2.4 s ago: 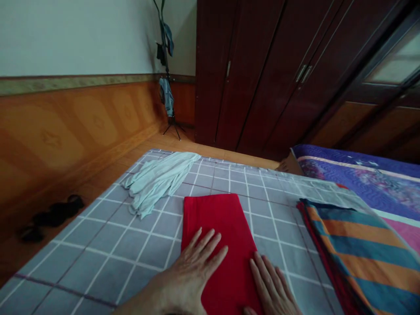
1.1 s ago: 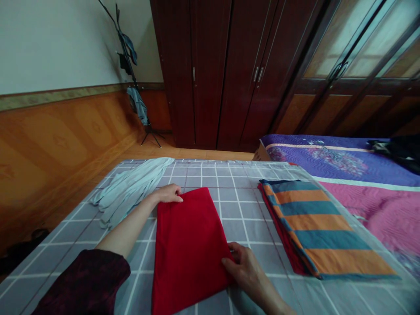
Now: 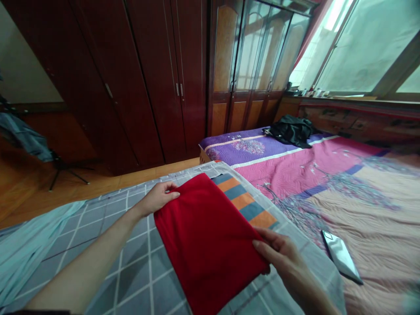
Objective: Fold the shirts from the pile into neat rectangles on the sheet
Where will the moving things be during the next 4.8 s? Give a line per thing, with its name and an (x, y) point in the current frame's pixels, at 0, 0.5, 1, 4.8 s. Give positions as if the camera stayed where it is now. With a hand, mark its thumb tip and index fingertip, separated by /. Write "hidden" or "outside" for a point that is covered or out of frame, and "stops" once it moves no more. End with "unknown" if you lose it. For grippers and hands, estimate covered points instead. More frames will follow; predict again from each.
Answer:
folded red shirt: (210, 236) (231, 214) (233, 212) (192, 190)
left hand: (181, 194)/(180, 194) (209, 184)/(210, 182) (207, 182)/(210, 180) unknown
right hand: (251, 240)/(240, 234) (264, 210)/(259, 209) (267, 213)/(264, 213) unknown

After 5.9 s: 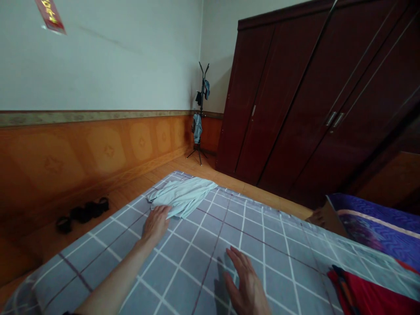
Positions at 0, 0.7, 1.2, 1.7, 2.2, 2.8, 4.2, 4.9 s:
pale mint T-shirt: (182, 195) (204, 237) (209, 261) (240, 278) (240, 270) (233, 263) (227, 243) (237, 246)
left hand: (167, 216)/(173, 208) (218, 274)/(223, 273) (200, 240)/(201, 240) (207, 265)/(208, 231) (191, 218)/(187, 213) (207, 241)/(205, 249) (213, 257)/(209, 243) (206, 249)/(215, 248)
right hand: (228, 272)/(226, 252) (223, 252)/(226, 237) (225, 258)/(224, 236) (279, 238)/(279, 232) (249, 236)/(254, 222) (228, 284)/(226, 241) (236, 251)/(228, 243) (227, 260)/(223, 260)

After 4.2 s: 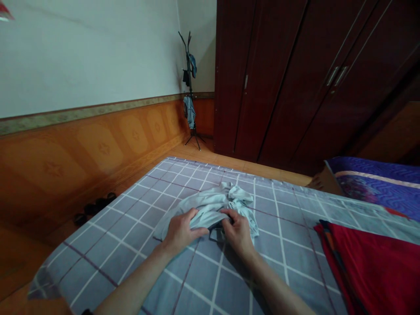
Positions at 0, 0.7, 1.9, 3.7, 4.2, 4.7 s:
pale mint T-shirt: (210, 212) (213, 211) (218, 210) (292, 225) outside (226, 266)
left hand: (204, 226)/(200, 216) (195, 220)/(203, 218) (176, 183)/(183, 178) (247, 197)/(240, 165) (240, 170)/(243, 177) outside
right hand: (225, 219)/(218, 213) (214, 227)/(211, 228) (264, 177)/(259, 185) unknown

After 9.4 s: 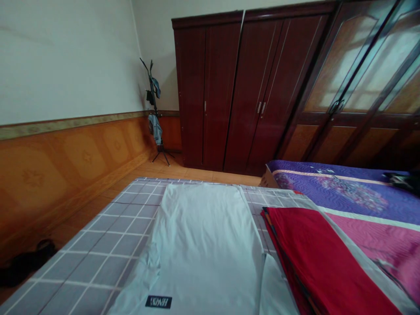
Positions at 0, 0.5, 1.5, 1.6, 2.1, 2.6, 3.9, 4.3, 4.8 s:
pale mint T-shirt: hidden (201, 247) (203, 232) (204, 232) (207, 233) (208, 231) (212, 232) (211, 229) (209, 225)

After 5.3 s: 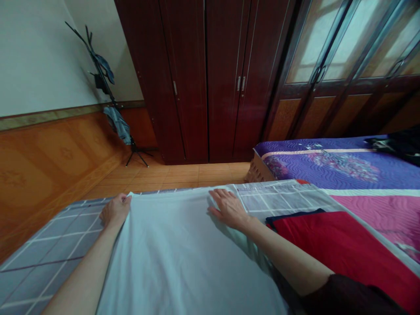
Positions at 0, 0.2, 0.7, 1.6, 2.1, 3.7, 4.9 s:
pale mint T-shirt: (187, 262) (187, 263) (192, 263) (191, 267) (191, 267) outside outside
left hand: (130, 196)/(127, 200) (135, 192)/(132, 187) (183, 210)/(187, 206) (159, 202)/(155, 190) (158, 203)/(154, 191) outside unknown
right hand: (213, 206)/(213, 194) (213, 205)/(218, 191) (210, 208)/(215, 208) (211, 208)/(215, 192) (206, 215)/(210, 196) outside/(107, 285) unknown

